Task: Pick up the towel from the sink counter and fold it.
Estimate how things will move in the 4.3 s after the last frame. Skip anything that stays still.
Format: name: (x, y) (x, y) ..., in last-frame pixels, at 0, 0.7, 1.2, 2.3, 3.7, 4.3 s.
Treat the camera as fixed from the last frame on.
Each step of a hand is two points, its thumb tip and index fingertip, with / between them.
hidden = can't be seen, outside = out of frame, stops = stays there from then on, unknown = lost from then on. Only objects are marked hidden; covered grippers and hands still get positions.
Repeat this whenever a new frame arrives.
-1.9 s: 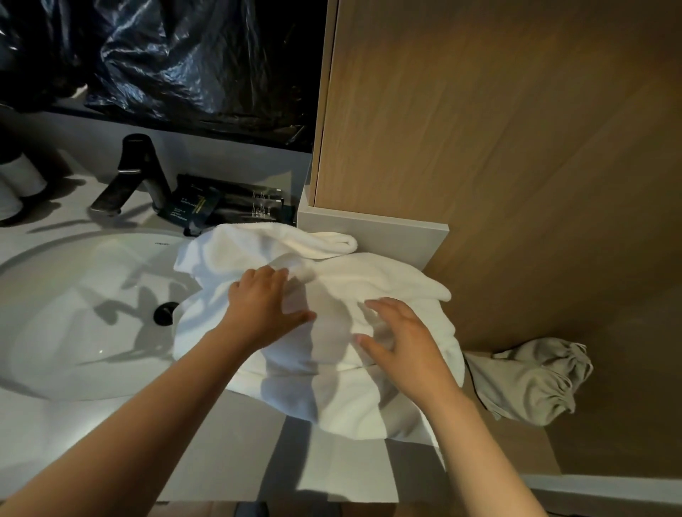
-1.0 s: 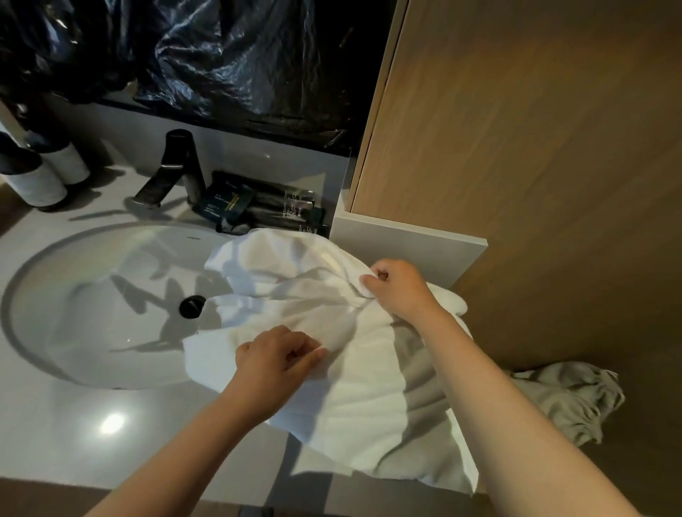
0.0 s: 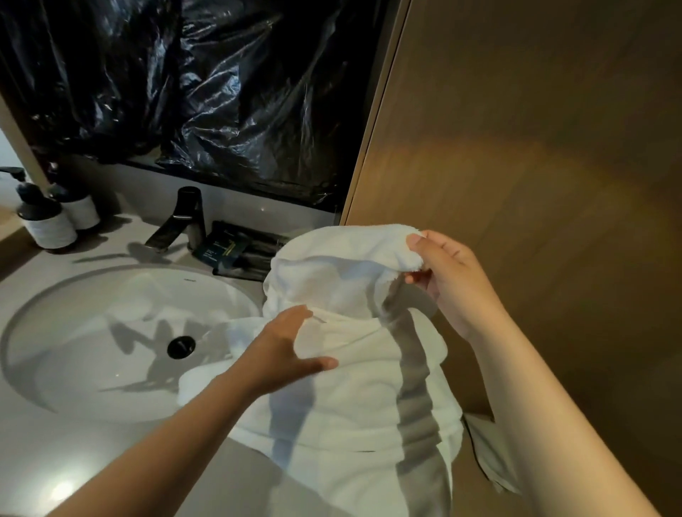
white hand towel: (341, 269) (339, 309) (350, 291) (368, 250) (409, 342) (422, 326)
large crumpled white towel: (346, 400) (340, 448) (358, 424) (380, 453) stops
left hand: (334, 363)/(316, 313) (308, 420)/(307, 402) (333, 379)/(336, 380) (320, 282)/(282, 233) (378, 271)/(361, 287) (352, 257)/(354, 266)
right hand: (408, 237)/(395, 250) (388, 385)/(389, 398) (410, 320)/(404, 316) (459, 168)/(440, 192) (482, 273)/(501, 260) (525, 216)/(507, 235)

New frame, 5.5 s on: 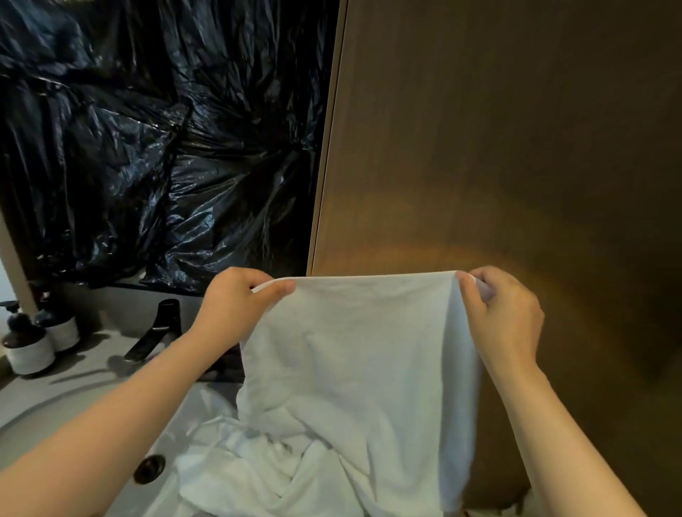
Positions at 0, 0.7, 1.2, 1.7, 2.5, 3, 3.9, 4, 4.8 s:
white hand towel: (362, 378) (365, 364) (369, 351) (377, 353) (354, 321) (345, 343) (371, 370) (366, 365) (383, 395)
left hand: (292, 280)/(268, 310) (283, 239)/(284, 247) (347, 253)/(349, 229) (365, 259)/(369, 272) (307, 182)/(312, 196) (298, 241)/(293, 231) (366, 266)/(372, 271) (357, 258)/(363, 264) (370, 293)/(359, 280)
right hand: (465, 272)/(464, 288) (456, 286)/(461, 301) (406, 256)/(407, 270) (383, 273)/(386, 288) (464, 253)/(453, 261) (431, 262)/(423, 274) (428, 306)/(419, 302) (434, 314)/(427, 308) (463, 324)/(455, 318)

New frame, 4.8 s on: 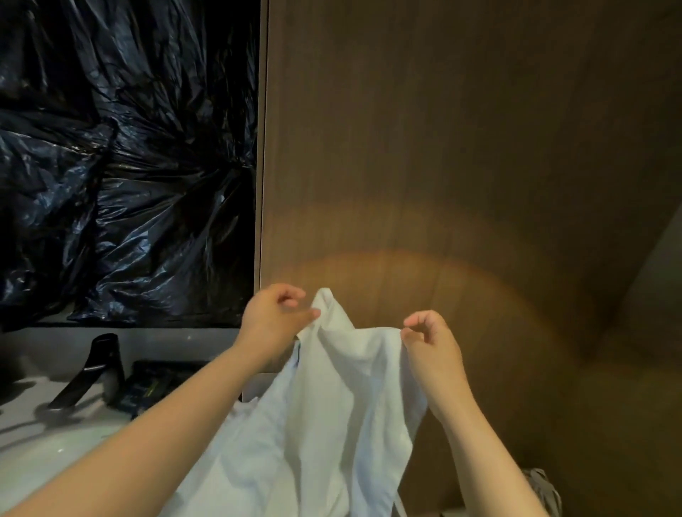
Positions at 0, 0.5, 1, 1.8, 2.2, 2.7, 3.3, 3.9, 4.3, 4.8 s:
white hand towel: (336, 410) (314, 423) (303, 421) (316, 431) (315, 433) (306, 443) (234, 434) (227, 413) (257, 402) (267, 404)
left hand: (317, 306)/(306, 295) (267, 408)/(263, 401) (265, 419)/(264, 409) (283, 405)/(287, 391) (292, 412)/(296, 393) (273, 387)/(280, 372) (244, 273)/(260, 264) (221, 243)/(237, 235) (218, 241)/(231, 235) (231, 237)/(243, 233)
right hand: (408, 328)/(400, 324) (345, 398)/(339, 375) (318, 439)/(319, 420) (309, 411)/(303, 416) (308, 399)/(300, 402) (300, 383)/(289, 360) (277, 346)/(270, 339) (302, 360)/(308, 382) (356, 339)/(346, 353) (372, 353)/(360, 363)

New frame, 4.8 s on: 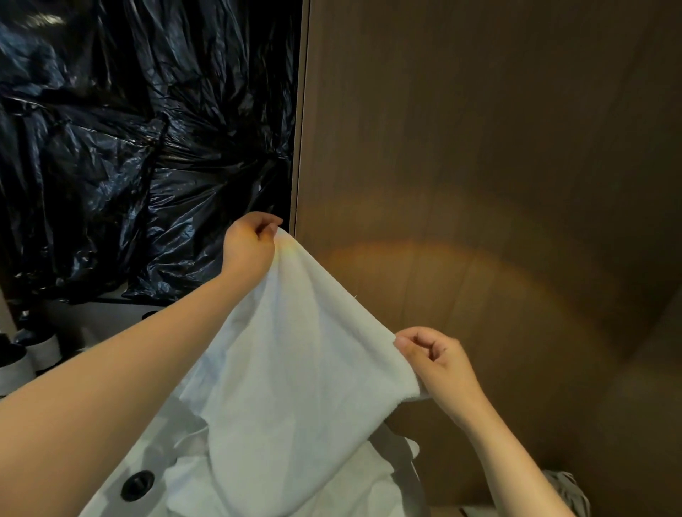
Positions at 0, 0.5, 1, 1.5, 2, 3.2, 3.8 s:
white hand towel: (298, 378) (321, 359) (343, 288) (339, 305) (327, 336) (340, 389) (353, 361)
left hand: (268, 224)/(279, 220) (243, 207)/(252, 202) (228, 154)/(238, 148) (240, 159)/(249, 151) (318, 202)/(315, 192) (334, 348)/(337, 345) (310, 352)/(315, 355)
right hand: (398, 337)/(386, 345) (430, 319)/(435, 330) (470, 199)/(468, 182) (465, 222)/(473, 227) (407, 250)/(409, 238) (372, 311)/(365, 319) (399, 261)/(388, 265)

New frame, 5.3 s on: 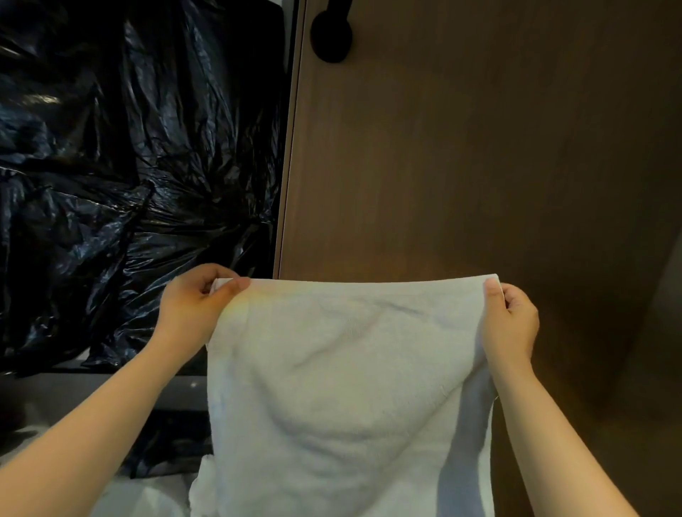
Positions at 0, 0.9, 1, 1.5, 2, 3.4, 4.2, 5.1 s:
white hand towel: (352, 389) (332, 462) (330, 469) (329, 493) (323, 504) (352, 471) (392, 414) (378, 381)
left hand: (243, 277)/(241, 282) (325, 368)/(324, 360) (336, 383)/(333, 372) (335, 421)/(331, 404) (316, 450)/(314, 435) (318, 440)/(321, 445) (306, 394)/(302, 403) (250, 295)/(244, 284)
right hand: (494, 279)/(479, 300) (415, 362)/(414, 349) (384, 382)/(377, 370) (352, 422)/(342, 429) (342, 416)/(334, 428) (386, 341)/(380, 349) (420, 235)/(419, 241) (500, 243)/(496, 249)

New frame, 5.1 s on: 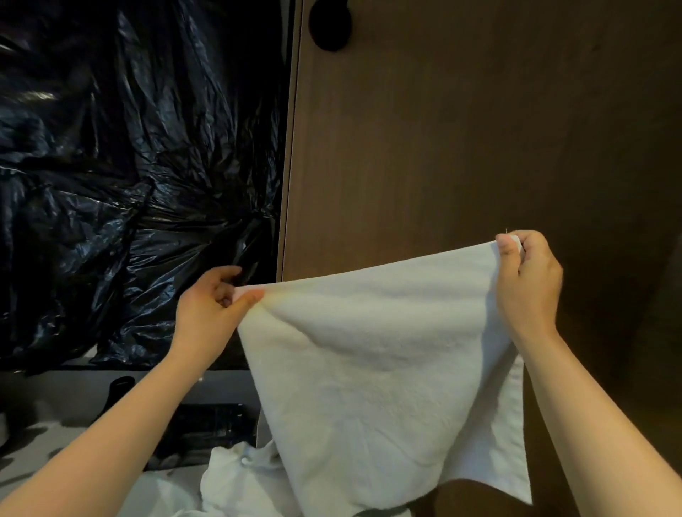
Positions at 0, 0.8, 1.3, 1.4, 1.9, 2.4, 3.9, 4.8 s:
white hand towel: (384, 373) (350, 431) (337, 448) (348, 447) (335, 482) (331, 494) (333, 495) (323, 491)
left hand: (254, 290)/(248, 279) (241, 315)/(233, 327) (241, 328)/(239, 342) (248, 324)/(247, 338) (297, 395)/(301, 406) (309, 425)/(315, 423) (317, 419)/(332, 420) (321, 406)/(332, 395)
right hand: (505, 234)/(501, 239) (467, 306)/(468, 316) (449, 330)/(453, 333) (448, 324)/(449, 328) (387, 394)/(383, 391) (364, 418)/(353, 402) (364, 426)/(359, 423) (335, 411)/(337, 405)

